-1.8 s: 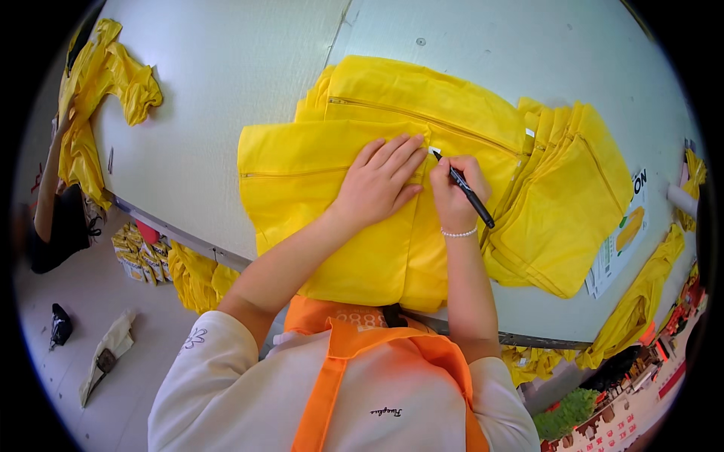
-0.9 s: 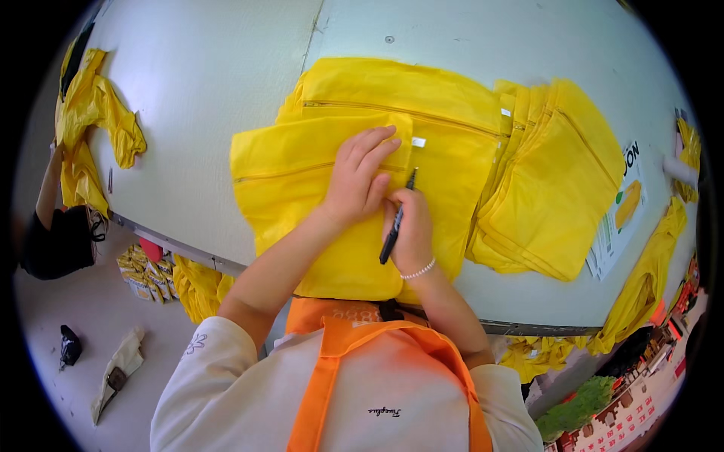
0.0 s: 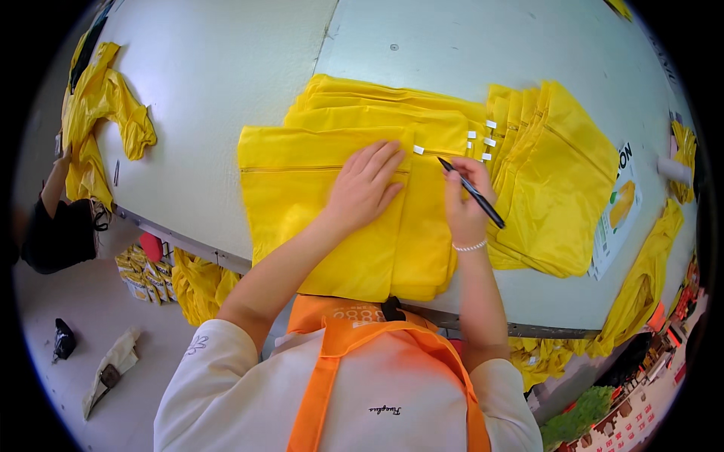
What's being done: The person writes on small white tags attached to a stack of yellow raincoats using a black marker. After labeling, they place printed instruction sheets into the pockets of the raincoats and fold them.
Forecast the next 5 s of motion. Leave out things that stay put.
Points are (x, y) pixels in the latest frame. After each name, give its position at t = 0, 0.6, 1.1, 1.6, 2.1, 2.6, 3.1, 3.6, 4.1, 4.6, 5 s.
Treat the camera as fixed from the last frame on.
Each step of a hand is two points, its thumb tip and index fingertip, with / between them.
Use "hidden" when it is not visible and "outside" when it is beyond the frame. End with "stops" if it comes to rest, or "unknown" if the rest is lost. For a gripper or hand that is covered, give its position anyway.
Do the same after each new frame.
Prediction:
black marker: (473, 193) (452, 160) (450, 158) (421, 211) (578, 230) (452, 171) (449, 172) (406, 200) (597, 232) (454, 182) (448, 187)
yellow zippered raincoat pouch: (325, 209) (326, 202) (326, 202) (354, 190) (543, 196) (543, 196) (543, 196) (543, 196) hidden hidden hidden
yellow zippered raincoat pouch: hidden hidden hidden hidden (335, 199) (327, 203) (327, 203) (327, 200) (538, 196) stops
yellow zippered raincoat pouch: hidden hidden hidden hidden hidden hidden hidden hidden (361, 205) (329, 214) (328, 214)
left hand: (398, 187)/(399, 153) (405, 159)/(409, 135) (405, 159)/(409, 134) (406, 165)/(409, 132) (412, 179)/(415, 137) (401, 174)/(407, 146) (401, 173)/(408, 147) (395, 173)/(398, 144) (441, 188)/(446, 145) (401, 187)/(407, 158) (403, 187)/(410, 159)
right hand: (452, 169)/(456, 159) (423, 138)/(433, 143) (424, 138)/(431, 142) (431, 199)/(435, 188) (576, 193)/(583, 181) (424, 148)/(433, 154) (422, 149)/(431, 155) (408, 186)/(409, 176) (594, 214)/(605, 206) (426, 162)/(432, 162) (423, 162)/(429, 166)

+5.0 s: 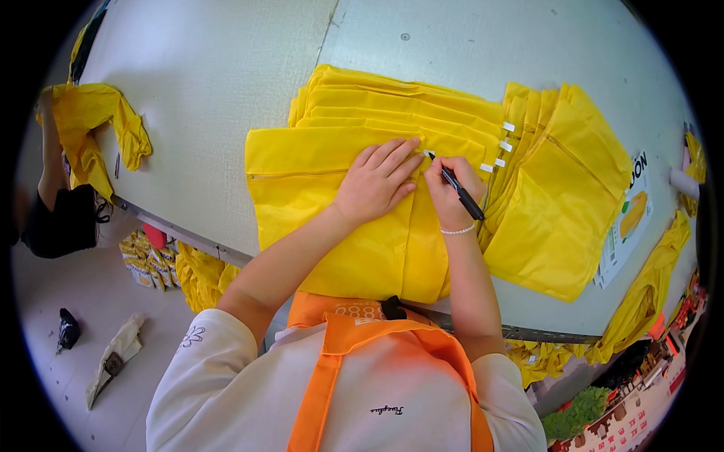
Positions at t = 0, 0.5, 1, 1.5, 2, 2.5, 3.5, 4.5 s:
black marker: (459, 189) (438, 211) (617, 263) (485, 189) (470, 173) (441, 199) (491, 182) (457, 202)
yellow zippered raincoat pouch: (333, 212) (333, 212) (556, 214) (558, 207) (558, 207) (558, 207) hidden hidden
yellow zippered raincoat pouch: hidden hidden (382, 211) (339, 201) stops
yellow zippered raincoat pouch: hidden hidden hidden hidden hidden hidden (330, 203) (549, 192)
left hand: (412, 186)/(420, 157) (409, 186)/(412, 154) (466, 200)/(474, 156) (420, 175)/(426, 143) (425, 173)/(430, 144) (421, 177)/(422, 143) (409, 178)/(417, 141) (413, 177)/(413, 142)
right hand: (434, 161)/(441, 166) (428, 188)/(430, 179) (614, 233)/(628, 233) (465, 164)/(470, 157) (445, 149)/(452, 153) (439, 178)/(444, 172) (470, 160)/(472, 153) (433, 174)/(439, 171)

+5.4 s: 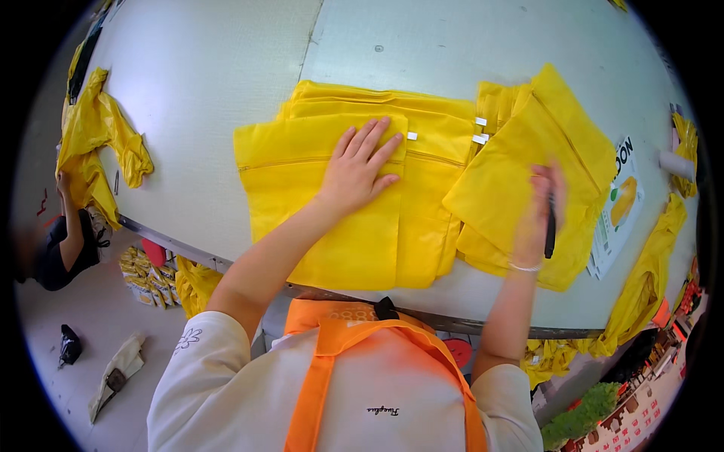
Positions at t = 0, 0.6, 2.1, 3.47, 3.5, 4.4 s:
black marker: (551, 220) (442, 165) (543, 213) (407, 187) (401, 191) (493, 190)
yellow zippered raincoat pouch: (322, 200) (542, 204) (542, 204) (542, 204) (542, 204) hidden
yellow zippered raincoat pouch: hidden hidden (322, 202) (323, 197) (325, 196) (533, 196)
left hand: (399, 177)/(402, 136) (401, 170)/(401, 141) (398, 185)/(395, 141) (401, 158)/(397, 124) (398, 158)/(394, 123) (390, 188)/(386, 150)
right hand: (542, 180)/(547, 166) (415, 144)/(423, 149) (528, 182)/(528, 168) (410, 173)/(409, 163) (405, 179)/(404, 167) (471, 167)/(473, 156)

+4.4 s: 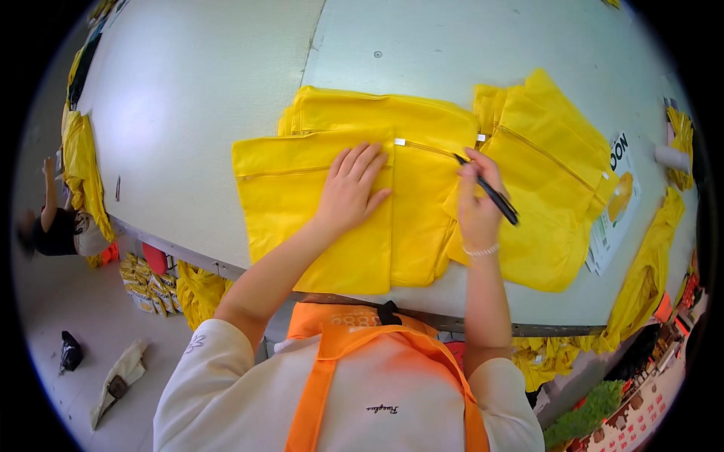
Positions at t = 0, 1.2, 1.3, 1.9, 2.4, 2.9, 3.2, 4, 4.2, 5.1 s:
black marker: (489, 190) (430, 181) (398, 194) (594, 238) (443, 143) (441, 146) (449, 150) (596, 237) (572, 228) (437, 153)
yellow zippered raincoat pouch: (317, 210) (325, 199) (325, 198) (533, 215) (538, 208) (538, 208) (538, 208) hidden hidden hidden
yellow zippered raincoat pouch: hidden hidden hidden (355, 192) (324, 195) (324, 195) (324, 195) (530, 199) (532, 206) (532, 206)
yellow zippered raincoat pouch: hidden hidden hidden hidden hidden hidden hidden (378, 183) (347, 195) (527, 201)
left hand: (389, 191)/(384, 154) (394, 159)/(388, 129) (387, 160)/(383, 128) (426, 177)/(431, 140) (395, 148)/(399, 123) (397, 152)/(401, 126) (397, 152)/(399, 126) (456, 176)/(457, 133) (418, 182)/(419, 139) (399, 159)/(396, 134)
right hand: (467, 168)/(469, 157) (412, 148)/(414, 141) (400, 169)/(399, 159) (596, 210)/(606, 203) (416, 127)/(424, 130) (416, 130)/(423, 133) (418, 134)/(426, 136) (594, 221)/(603, 217) (575, 203)/(583, 191) (410, 134)/(422, 141)

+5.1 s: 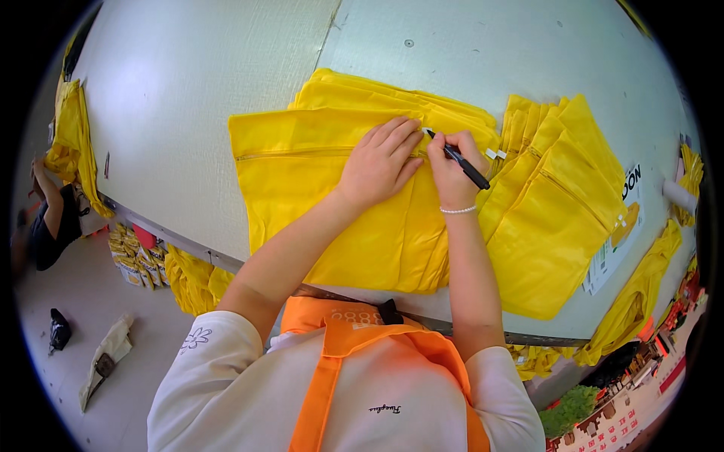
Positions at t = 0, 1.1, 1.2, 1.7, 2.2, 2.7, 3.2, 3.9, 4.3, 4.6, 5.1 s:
black marker: (460, 160) (603, 267) (584, 254) (467, 169) (465, 169) (417, 224) (590, 270) (468, 161) (464, 159) (465, 185) (600, 286)
yellow zippered raincoat pouch: hidden (364, 189) (344, 196) (333, 200) (333, 200) (348, 197) (540, 217) (540, 217) (540, 217) (540, 217) hidden
yellow zippered raincoat pouch: hidden hidden hidden hidden hidden hidden (364, 192) (333, 197) (333, 197) (333, 197) (533, 216)
left hand: (419, 161)/(418, 133) (454, 188)/(467, 146) (434, 180)/(443, 140) (417, 162)/(421, 135) (417, 161)/(423, 137) (404, 162)/(413, 135) (430, 177)/(442, 141) (418, 159)/(425, 133) (418, 159)/(424, 132) (415, 159)/(419, 132) (392, 157)/(393, 124)
right hand: (434, 135)/(446, 146) (600, 246)/(616, 243) (588, 229)/(600, 219) (439, 145)/(447, 150) (441, 144)/(449, 152) (428, 209)/(433, 205) (605, 246)/(612, 235) (441, 134)/(450, 142) (439, 134)/(447, 142) (438, 157)/(447, 156) (599, 256)/(608, 263)

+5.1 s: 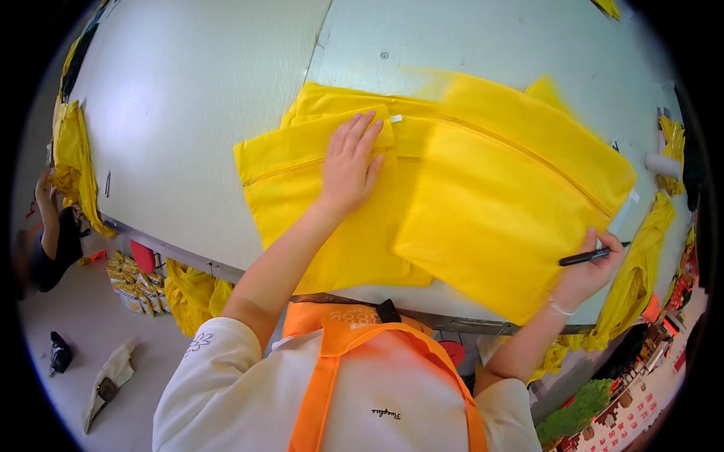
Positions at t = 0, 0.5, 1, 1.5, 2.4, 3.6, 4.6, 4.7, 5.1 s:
black marker: (590, 255) (467, 174) (449, 168) (463, 187) (550, 234) (417, 173) (488, 178) (458, 156) (447, 151)
yellow zippered raincoat pouch: (515, 198) (532, 203) (532, 203) (532, 203) hidden hidden hidden hidden hidden
yellow zippered raincoat pouch: hidden hidden hidden hidden (330, 189) (537, 203) stops
left hand: (380, 157)/(379, 127) (400, 178)/(404, 146) (406, 175)/(406, 146) (404, 174)/(404, 145) (405, 168)/(408, 129) (395, 152)/(392, 123) (388, 165)/(385, 133) (397, 158)/(397, 130) (402, 158)/(403, 133)
right hand: (584, 228)/(594, 233) (445, 155)/(442, 151) (421, 148)/(430, 153) (428, 159)/(434, 160) (544, 191)/(549, 175) (411, 155)/(413, 150) (469, 151)/(470, 140) (438, 138)/(441, 132) (418, 132)/(428, 141)

